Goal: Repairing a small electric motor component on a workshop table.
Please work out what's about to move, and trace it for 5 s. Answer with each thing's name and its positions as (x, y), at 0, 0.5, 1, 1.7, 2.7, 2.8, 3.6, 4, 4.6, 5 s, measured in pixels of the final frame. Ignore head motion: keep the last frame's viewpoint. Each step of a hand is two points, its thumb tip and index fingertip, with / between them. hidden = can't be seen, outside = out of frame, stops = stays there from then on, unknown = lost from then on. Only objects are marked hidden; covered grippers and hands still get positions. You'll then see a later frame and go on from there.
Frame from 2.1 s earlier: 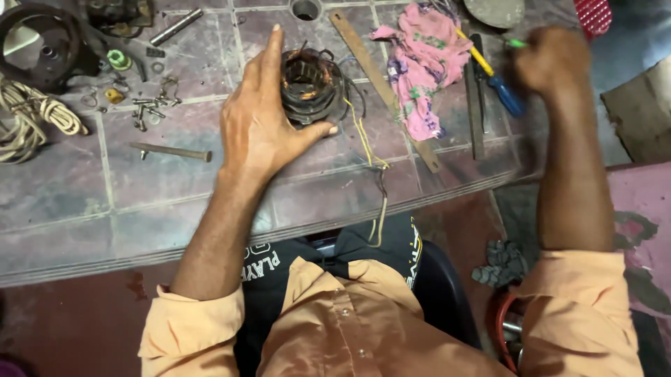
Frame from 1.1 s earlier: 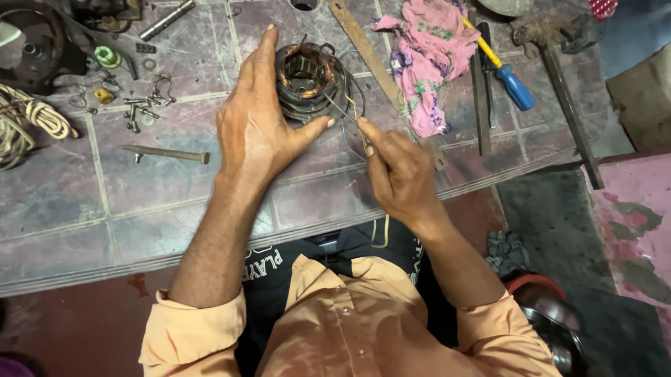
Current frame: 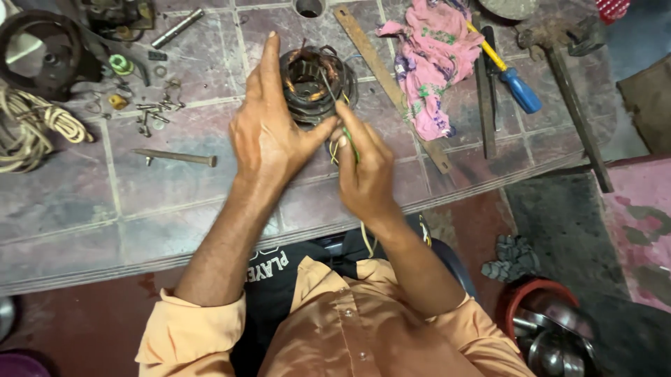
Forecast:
small green-handled screwdriver: (343, 124) (338, 105) (334, 85) (339, 109) (414, 113) (404, 135) (376, 136) (360, 111) (359, 99) (353, 119)
left hand: (332, 121)/(264, 34) (339, 120)/(266, 30) (329, 110)/(255, 25) (340, 123)/(250, 24) (330, 128)/(266, 32) (330, 129)/(267, 32) (332, 130)/(266, 31) (332, 123)/(270, 28) (300, 128)/(253, 38) (314, 128)/(274, 83)
right hand: (346, 136)/(343, 102) (365, 101)/(343, 75) (354, 115)/(336, 87) (347, 131)/(341, 105) (404, 116)/(402, 100) (395, 135)/(394, 122) (376, 138)/(375, 124) (366, 120)/(363, 103) (361, 104)/(359, 92) (348, 130)/(354, 111)

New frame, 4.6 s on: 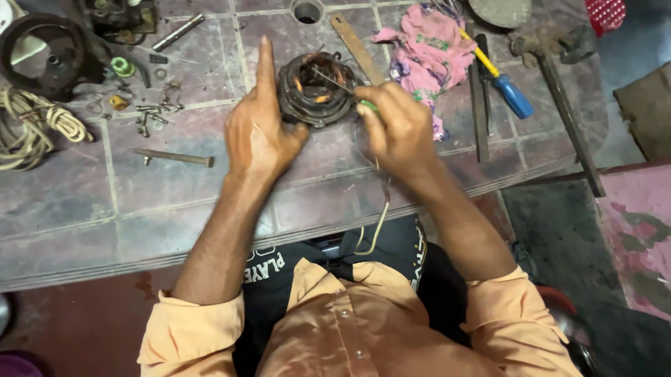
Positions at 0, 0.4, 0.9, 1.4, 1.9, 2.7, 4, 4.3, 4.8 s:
motor stator with copper windings and wires: (317, 89) (320, 87) (317, 83) (306, 104) (308, 105) (322, 103) (302, 100) stops
small green-handled screwdriver: (359, 98) (353, 118) (362, 112) (339, 142) (335, 145) (354, 139) hidden (387, 134) (350, 128)
left hand: (300, 126)/(255, 38) (315, 127)/(275, 82) (305, 127)/(273, 118) (316, 161)/(266, 56) (316, 151)/(289, 65) (333, 140)/(293, 66) (323, 137)/(269, 68) (332, 146)/(270, 63) (325, 144)/(267, 65)
right hand: (361, 104)/(359, 92) (348, 129)/(353, 110) (363, 119)/(367, 108) (340, 155)/(337, 128) (334, 159)/(333, 137) (360, 145)/(347, 139) (385, 167)/(380, 166) (359, 132)/(368, 122) (333, 122)/(336, 112)

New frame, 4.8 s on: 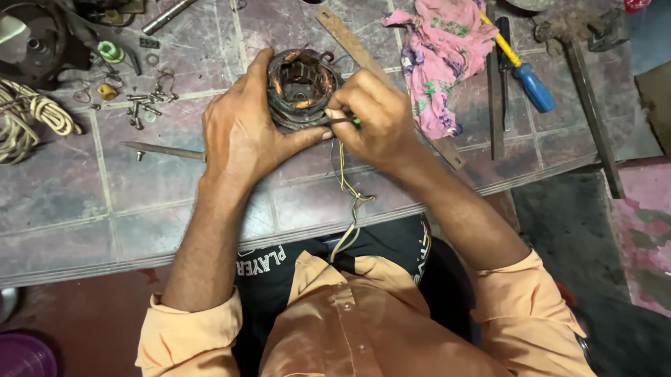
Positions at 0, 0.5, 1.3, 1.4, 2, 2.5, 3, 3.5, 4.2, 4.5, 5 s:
motor stator with copper windings and wires: (303, 89) (302, 91) (307, 89) (310, 87) (316, 88) (320, 92) (321, 91) (321, 90) (330, 92) (328, 91) (338, 96)
small green-handled screwdriver: (351, 119) (354, 120) (428, 89) (418, 96) (441, 89) (458, 105) stops
rusty hacksaw blade: (383, 80) (383, 80) (383, 80) (383, 80) (383, 80) (412, 102) (457, 87) (392, 114) (405, 116) (378, 102) (375, 100)
pink patterned rag: (443, 57) (443, 57) (455, 33) (456, 47) (458, 47) (473, 67) stops
left hand: (326, 133)/(262, 47) (326, 134)/(265, 50) (336, 133)/(260, 43) (334, 119)/(274, 46) (327, 109)/(324, 92) (322, 90)/(312, 80) (323, 118)/(321, 89) (323, 110)/(321, 100) (325, 95)/(319, 81) (335, 105)/(328, 105) (336, 99)/(330, 85)
right hand: (334, 110)/(337, 100) (340, 112)/(344, 105) (424, 96)/(438, 65) (411, 136)/(421, 113) (466, 107)/(467, 95) (433, 145)/(440, 120) (444, 152)/(462, 118) (379, 187)/(378, 150) (375, 186)/(401, 131) (355, 165)/(377, 112) (354, 167)/(372, 117)

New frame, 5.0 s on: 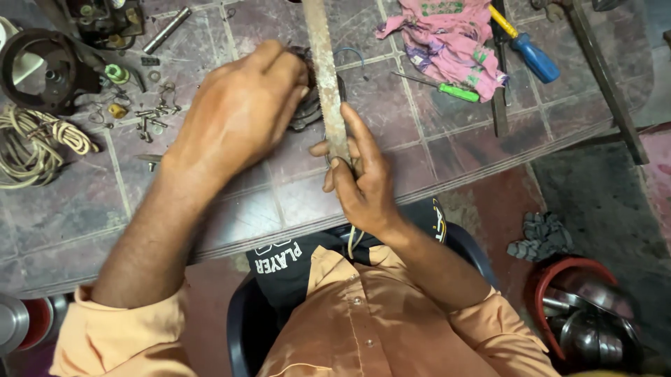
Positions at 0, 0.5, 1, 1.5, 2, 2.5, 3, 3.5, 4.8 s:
motor stator with copper windings and wires: (304, 87) (298, 84) (294, 83) (302, 83) (301, 82) (292, 79) (295, 80) (291, 82) (287, 94)
rusty hacksaw blade: (328, 84) (321, 83) (339, 78) (360, 79) (359, 77) (336, 77) (318, 77) (312, 69) (387, 61)
left hand: (303, 90)/(295, 77) (301, 102)/(299, 86) (309, 110)/(301, 106) (304, 95)/(300, 82) (293, 62)/(279, 59) (299, 87)/(292, 78) (296, 88)/(289, 77) (297, 92)/(287, 82) (264, 92)/(265, 75)
right hand: (337, 158)/(349, 106) (332, 153)/(342, 97) (334, 164)/(356, 106) (350, 161)/(378, 106) (350, 161)/(376, 105) (340, 164)/(357, 105) (333, 155)/(339, 93) (317, 148)/(327, 89) (378, 153)/(399, 107)

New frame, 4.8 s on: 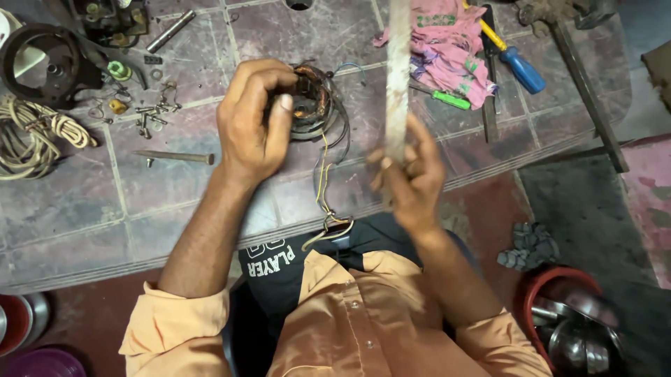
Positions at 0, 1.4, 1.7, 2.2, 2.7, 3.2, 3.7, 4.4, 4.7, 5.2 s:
rusty hacksaw blade: (397, 73) (367, 34) (371, 34) (373, 34) (372, 33) (385, 33) (382, 29) stops
left hand: (286, 96)/(287, 80) (310, 101)/(304, 94) (302, 91)/(296, 87) (326, 117)/(318, 102) (313, 91)/(313, 96) (141, 66)/(139, 57) (304, 128)/(286, 109) (276, 75)/(263, 70) (267, 80)/(260, 72) (288, 115)/(287, 108)
right hand: (387, 158)/(408, 116) (359, 56)/(359, 27) (357, 51)/(359, 25) (356, 48)/(361, 26) (358, 49)/(361, 22) (368, 40)/(373, 20) (367, 40)/(374, 25) (367, 40)/(369, 20) (365, 42)/(370, 22) (365, 43)/(370, 27)

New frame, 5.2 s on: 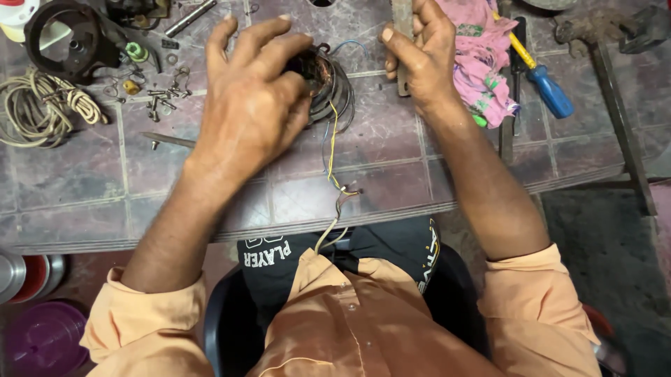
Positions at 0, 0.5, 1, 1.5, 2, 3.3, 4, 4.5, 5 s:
motor stator with copper windings and wires: (311, 84) (314, 82) (311, 84) (309, 93) (313, 95) (311, 95) (294, 79) stops
rusty hacksaw blade: (403, 18) (402, 18) (398, 16) (397, 20) (400, 23) (389, 28) stops
left hand: (299, 101)/(299, 94) (298, 96)/(295, 88) (303, 103)/(294, 87) (296, 113)/(289, 102) (308, 127)/(290, 96) (300, 126)/(295, 83) (314, 111)/(294, 91) (294, 93)/(288, 85) (285, 80)/(276, 71)
right hand: (387, 32)/(394, 15) (386, 31)/(392, 11) (382, 32)/(388, 11) (382, 36)/(385, 12) (384, 38)/(389, 17) (378, 60)/(379, 18) (379, 52)/(381, 19) stops

